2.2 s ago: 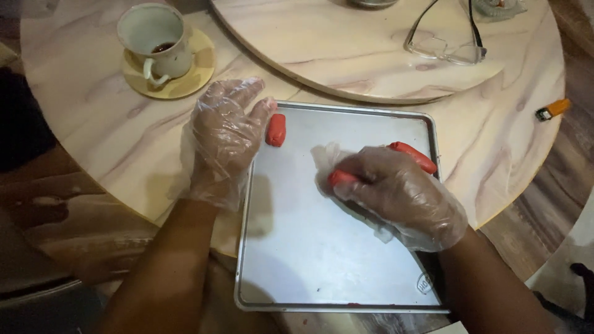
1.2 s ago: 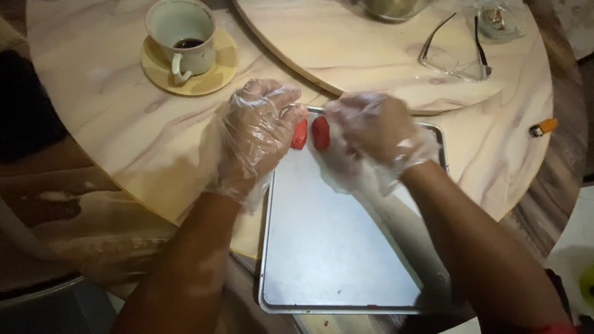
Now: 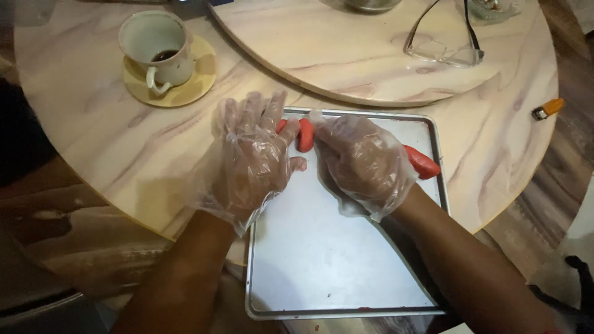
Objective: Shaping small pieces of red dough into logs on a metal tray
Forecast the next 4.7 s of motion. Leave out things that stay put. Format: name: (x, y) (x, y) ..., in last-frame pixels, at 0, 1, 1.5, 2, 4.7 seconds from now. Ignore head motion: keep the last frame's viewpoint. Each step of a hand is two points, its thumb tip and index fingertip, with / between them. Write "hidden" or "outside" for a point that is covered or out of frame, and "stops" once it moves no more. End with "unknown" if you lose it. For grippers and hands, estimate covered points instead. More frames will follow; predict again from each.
left hand: (305, 171)/(292, 125) (315, 157)/(299, 109) (315, 162)/(306, 106) (322, 165)/(290, 114) (292, 150)/(276, 100)
right hand: (328, 144)/(316, 159) (384, 162)/(345, 158) (405, 133)/(355, 115) (325, 159)/(317, 114) (424, 122)/(425, 91)

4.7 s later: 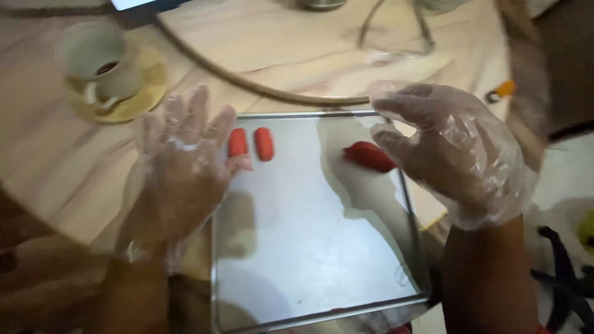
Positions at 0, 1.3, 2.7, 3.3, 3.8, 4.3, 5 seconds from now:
red dough lump: (369, 156) (391, 168) hidden hidden hidden hidden hidden
small red dough piece: hidden hidden (342, 181) (336, 183) (336, 178) (330, 167) (353, 169)
left hand: (250, 160)/(229, 110) (363, 192)/(372, 147) (330, 180)/(333, 195) (338, 193)/(328, 167) (350, 184)/(350, 153) (343, 176)/(338, 152) (341, 175)/(341, 156)
right hand: (373, 124)/(371, 92) (366, 161)/(369, 182) (382, 154)/(374, 144) (429, 204)/(416, 159) (350, 177)/(340, 168) (352, 183)/(344, 154) (368, 180)/(354, 151)

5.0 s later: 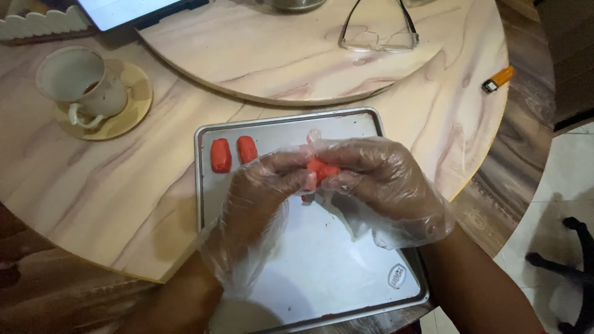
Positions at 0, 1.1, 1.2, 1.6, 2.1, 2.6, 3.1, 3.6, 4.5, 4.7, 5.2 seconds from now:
small red dough piece: (320, 171) (310, 153) (316, 146) (319, 151) (309, 161) (307, 169) (295, 145) (314, 155) (305, 162) (303, 167) (319, 162)
left hand: (313, 177)/(315, 157) (301, 162)/(288, 130) (303, 168)/(287, 126) (316, 172)/(300, 133) (307, 169)/(301, 148) (293, 163)/(299, 155) (296, 163)/(288, 125) (276, 157)/(301, 126) (299, 164)/(300, 127) (294, 164)/(301, 130) (308, 162)/(307, 142)
right hand: (327, 181)/(312, 152) (316, 164)/(304, 145) (321, 158)/(317, 141) (326, 163)/(324, 142) (314, 179)/(304, 154) (318, 178)/(314, 164) (331, 173)/(316, 137) (314, 180)/(317, 114) (311, 181)/(305, 138) (316, 185)/(308, 142) (318, 179)/(318, 148)

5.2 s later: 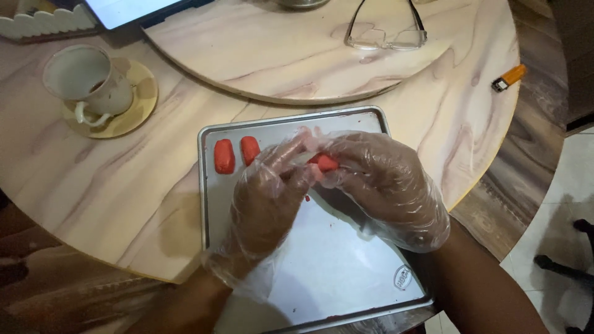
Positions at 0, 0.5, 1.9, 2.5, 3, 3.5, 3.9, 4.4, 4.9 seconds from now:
small red dough piece: (323, 163) (310, 162) (312, 168) (298, 145) (297, 150) (308, 159) (311, 157) (324, 151) (323, 165)
left hand: (312, 163)/(311, 142) (302, 162)/(307, 140) (296, 157)/(302, 141) (274, 139)/(287, 123) (284, 146)/(295, 129) (307, 163)/(311, 145) (292, 152)/(313, 136) (303, 155)/(298, 133) (292, 159)/(290, 146)
right hand: (322, 180)/(322, 148) (314, 185)/(306, 148) (309, 183)/(306, 140) (315, 181)/(333, 116) (299, 183)/(314, 124) (310, 173)/(306, 134) (328, 166)/(314, 136) (328, 164)/(324, 138) (323, 173)/(316, 157)

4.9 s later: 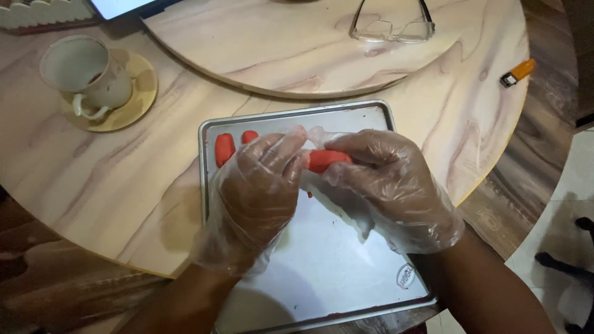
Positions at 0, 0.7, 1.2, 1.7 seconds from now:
small red dough piece: (328, 161) (319, 162) (332, 152) (309, 194)
left hand: (296, 155)/(294, 141) (325, 170)/(315, 137) (310, 172)/(287, 181) (263, 133)/(262, 121)
right hand: (329, 169)/(321, 153) (322, 175)/(317, 153) (325, 160)/(326, 150) (314, 192)/(308, 190)

